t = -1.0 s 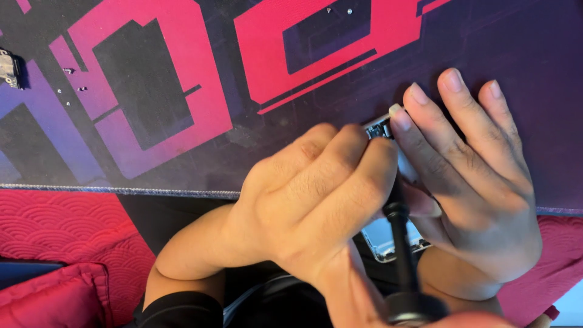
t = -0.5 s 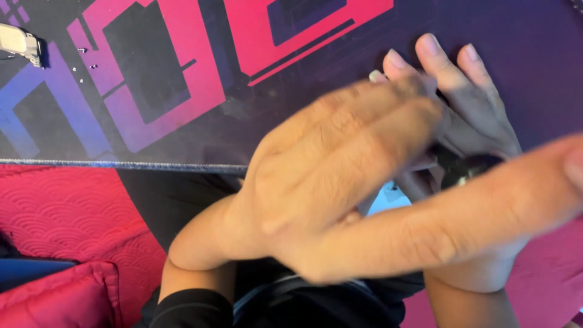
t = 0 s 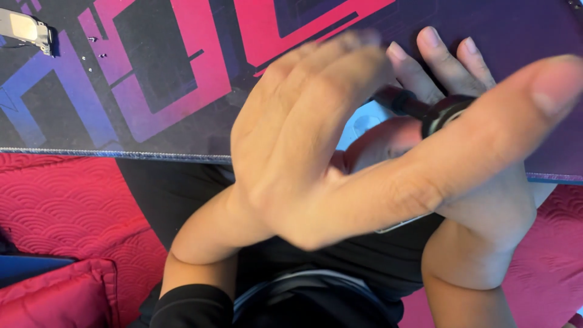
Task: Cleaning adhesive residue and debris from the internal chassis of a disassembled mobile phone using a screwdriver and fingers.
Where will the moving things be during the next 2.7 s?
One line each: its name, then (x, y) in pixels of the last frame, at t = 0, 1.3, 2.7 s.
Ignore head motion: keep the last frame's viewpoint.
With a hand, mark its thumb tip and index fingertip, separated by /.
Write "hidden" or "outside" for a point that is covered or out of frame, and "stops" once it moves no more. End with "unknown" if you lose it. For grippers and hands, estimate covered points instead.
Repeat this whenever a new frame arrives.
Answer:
black screwdriver: (414, 106) (284, 63) (310, 25)
left hand: (421, 136)/(396, 55) (316, 27)/outside (319, 13)/outside
right hand: (387, 129)/(374, 71) (436, 137)/(446, 57) (425, 120)/(437, 93)

